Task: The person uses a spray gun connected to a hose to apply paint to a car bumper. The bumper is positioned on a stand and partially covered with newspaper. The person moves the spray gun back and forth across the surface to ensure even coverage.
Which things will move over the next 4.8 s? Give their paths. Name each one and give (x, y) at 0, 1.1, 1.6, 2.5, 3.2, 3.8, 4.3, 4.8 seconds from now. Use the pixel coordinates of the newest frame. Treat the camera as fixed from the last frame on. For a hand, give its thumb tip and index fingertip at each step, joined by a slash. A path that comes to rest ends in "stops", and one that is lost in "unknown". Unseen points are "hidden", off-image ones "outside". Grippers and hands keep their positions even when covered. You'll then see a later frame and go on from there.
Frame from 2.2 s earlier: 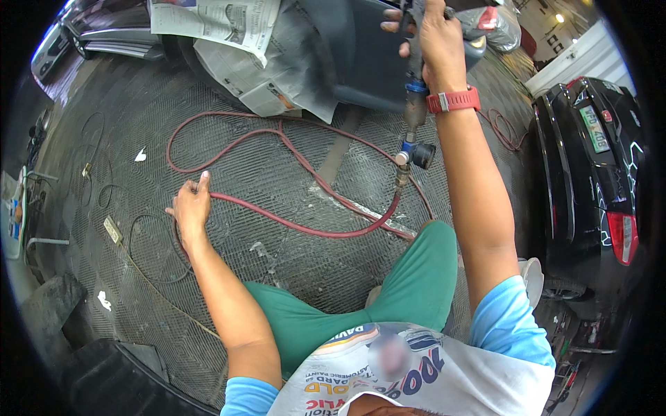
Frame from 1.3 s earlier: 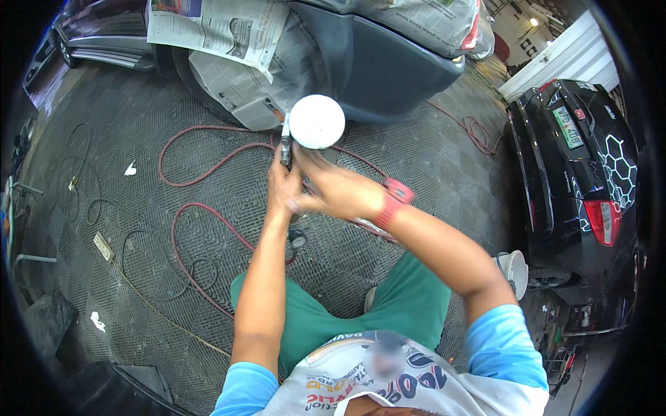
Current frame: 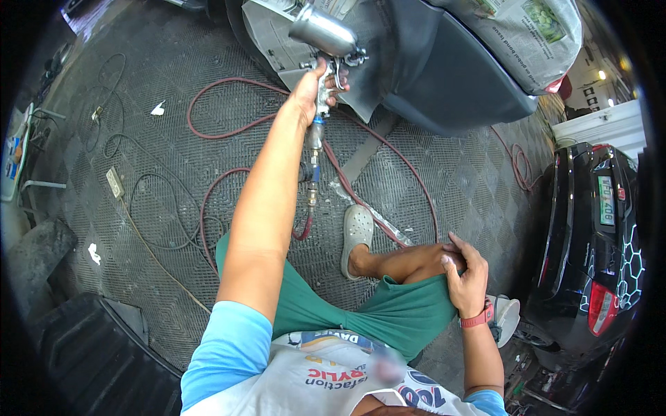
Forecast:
metal spray gun with paint cup: (327, 68) outside (412, 35) (406, 96) (432, 82) (459, 57) (402, 141) (329, 76)
red air hose: (224, 175) (284, 212) (231, 177) (252, 204) (250, 196) (222, 190) (220, 203) (238, 179)
left hand: (321, 58)/(343, 72) outside (420, 45)/(398, 73) (417, 116)/(387, 94) (428, 104)/(410, 70) (451, 72)/(431, 40) (388, 159)/(384, 133) (324, 66)/(341, 75)

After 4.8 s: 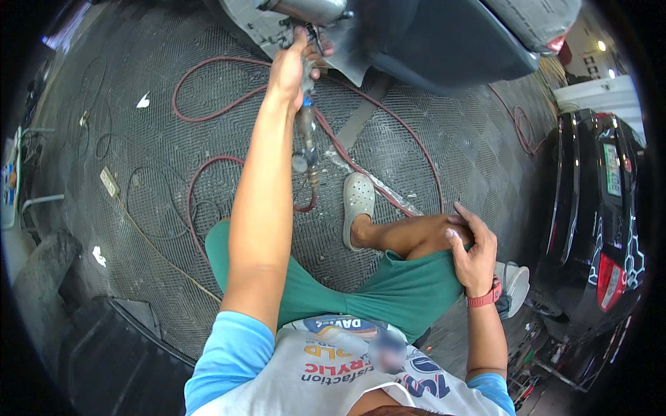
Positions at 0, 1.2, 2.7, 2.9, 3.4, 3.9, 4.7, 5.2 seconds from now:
metal spray gun with paint cup: (310, 40) (275, 8) (505, 19) (542, 80) (561, 130) (505, 111) (465, 125) (460, 138)
red air hose: (224, 158) (298, 191) (295, 205) (335, 217) (370, 201) (358, 235) (390, 228) (405, 212)
left hand: (302, 29)/(323, 38) outside (246, 193)/(235, 184) (254, 197)/(239, 192) (286, 176)/(264, 189) (290, 212)/(259, 223) (373, 178)/(326, 184) (397, 161)/(359, 171)
right hand: (449, 234)/(458, 207) (447, 236)/(458, 210) (559, 20)/outside (575, 65)/(532, 42) (577, 134)/(555, 117) (515, 120)/(493, 95) (470, 134)/(459, 113) (464, 146)/(450, 135)

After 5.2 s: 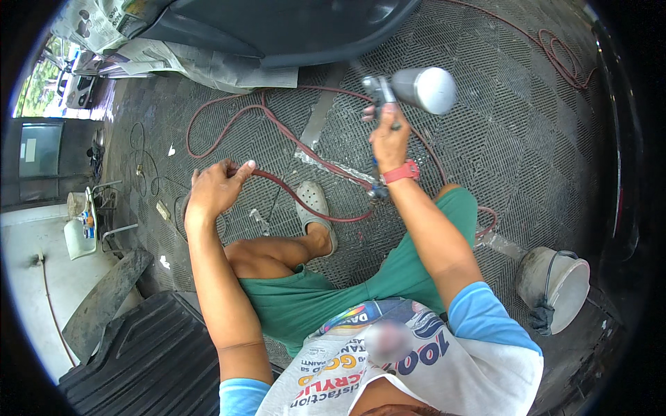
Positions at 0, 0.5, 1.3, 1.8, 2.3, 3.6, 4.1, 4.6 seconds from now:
metal spray gun with paint cup: (384, 96) (342, 95) (416, 45) (419, 45) (470, 24) (461, 42) (416, 83) (445, 83)
red air hose: (304, 206) (305, 208) (308, 184) (305, 170) (338, 153) (396, 154) (382, 209) (389, 158)
left hand: (254, 164)/(236, 180) (259, 163)/(239, 176) (219, 154)/(206, 169) (220, 154)/(207, 165) (228, 154)/(216, 166) (353, 238)/(292, 187) (360, 240)/(292, 199) (366, 244)/(305, 193)
right hand: (386, 103)/(375, 97) (344, 95)/(334, 97) (430, 42)/(406, 35) (432, 46)/(407, 35) (495, 6)/(470, 3) (475, 35)/(457, 32) (432, 80)/(407, 81) (478, 40)/(456, 36)

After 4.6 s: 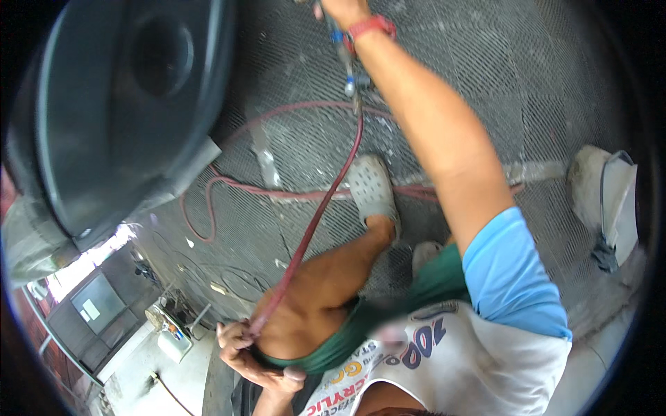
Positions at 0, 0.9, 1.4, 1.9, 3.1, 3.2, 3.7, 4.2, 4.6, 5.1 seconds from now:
metal spray gun with paint cup: (338, 36) outside hidden hidden hidden hidden hidden hidden hidden hidden
red air hose: (314, 223) (374, 296) (384, 292) (398, 368) hidden hidden hidden hidden hidden hidden
left hand: (304, 371)/(244, 339) (303, 303)/(284, 290) (267, 332)/(268, 331) (279, 389)/(283, 389) unknown
right hand: outside (166, 1)/outside unknown

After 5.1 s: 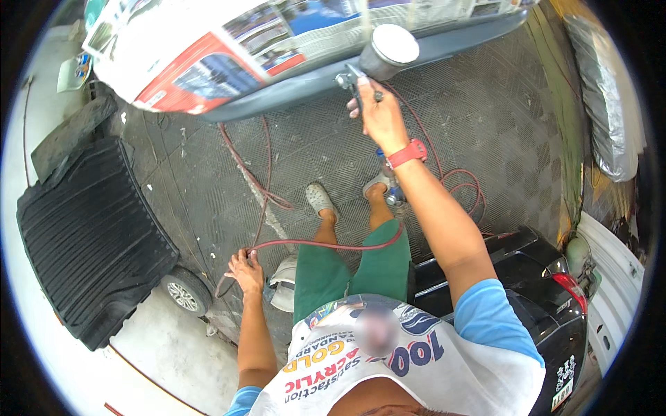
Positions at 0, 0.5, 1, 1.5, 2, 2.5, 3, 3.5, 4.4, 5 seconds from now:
metal spray gun with paint cup: (357, 81) (263, 126) (468, 84) (539, 63) (486, 91) (308, 157) (269, 166) (390, 135) (294, 142) (443, 105)
red air hose: (328, 245) (294, 265) (378, 236) (439, 189) (387, 206) (278, 236) (266, 240) (297, 210) (277, 219) (340, 183)
left hand: (253, 253)/(247, 251) (227, 271)/(221, 270) (301, 244)/(295, 241) (361, 215)/(355, 212) (313, 217)/(306, 218) (230, 252)/(228, 255) (229, 261)/(228, 266) (250, 248)/(248, 250) (258, 248)/(255, 250) (295, 221)/(289, 221)
right hand: (359, 80)/(351, 83) (259, 131)/(262, 130) (478, 82)/(463, 85) (547, 57)/(532, 60) (488, 97)/(478, 96) (301, 170)/(304, 153) (262, 175)/(266, 164) (382, 142)/(393, 128) (282, 160)/(283, 146) (437, 106)/(446, 96)

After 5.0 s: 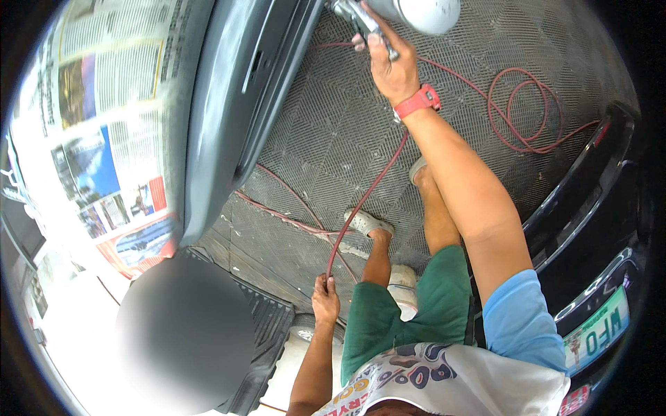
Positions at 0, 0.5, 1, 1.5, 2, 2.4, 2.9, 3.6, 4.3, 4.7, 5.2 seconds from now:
metal spray gun with paint cup: (370, 25) (356, 80) hidden outside outside hidden hidden hidden hidden hidden hidden
red air hose: (362, 201) (374, 238) (420, 153) (399, 114) (448, 80) (468, 20) (512, 50) outside hidden hidden hidden
left hand: (331, 278)/(328, 278) (328, 283)/(324, 282) (361, 229)/(357, 229) (377, 172)/(373, 178) (448, 134)/(441, 144) (489, 89)/(483, 100) (501, 117)/(488, 127) (501, 15)/(491, 23) unknown
right hand: (363, 36)/(362, 8) (363, 102)/(341, 83) unknown

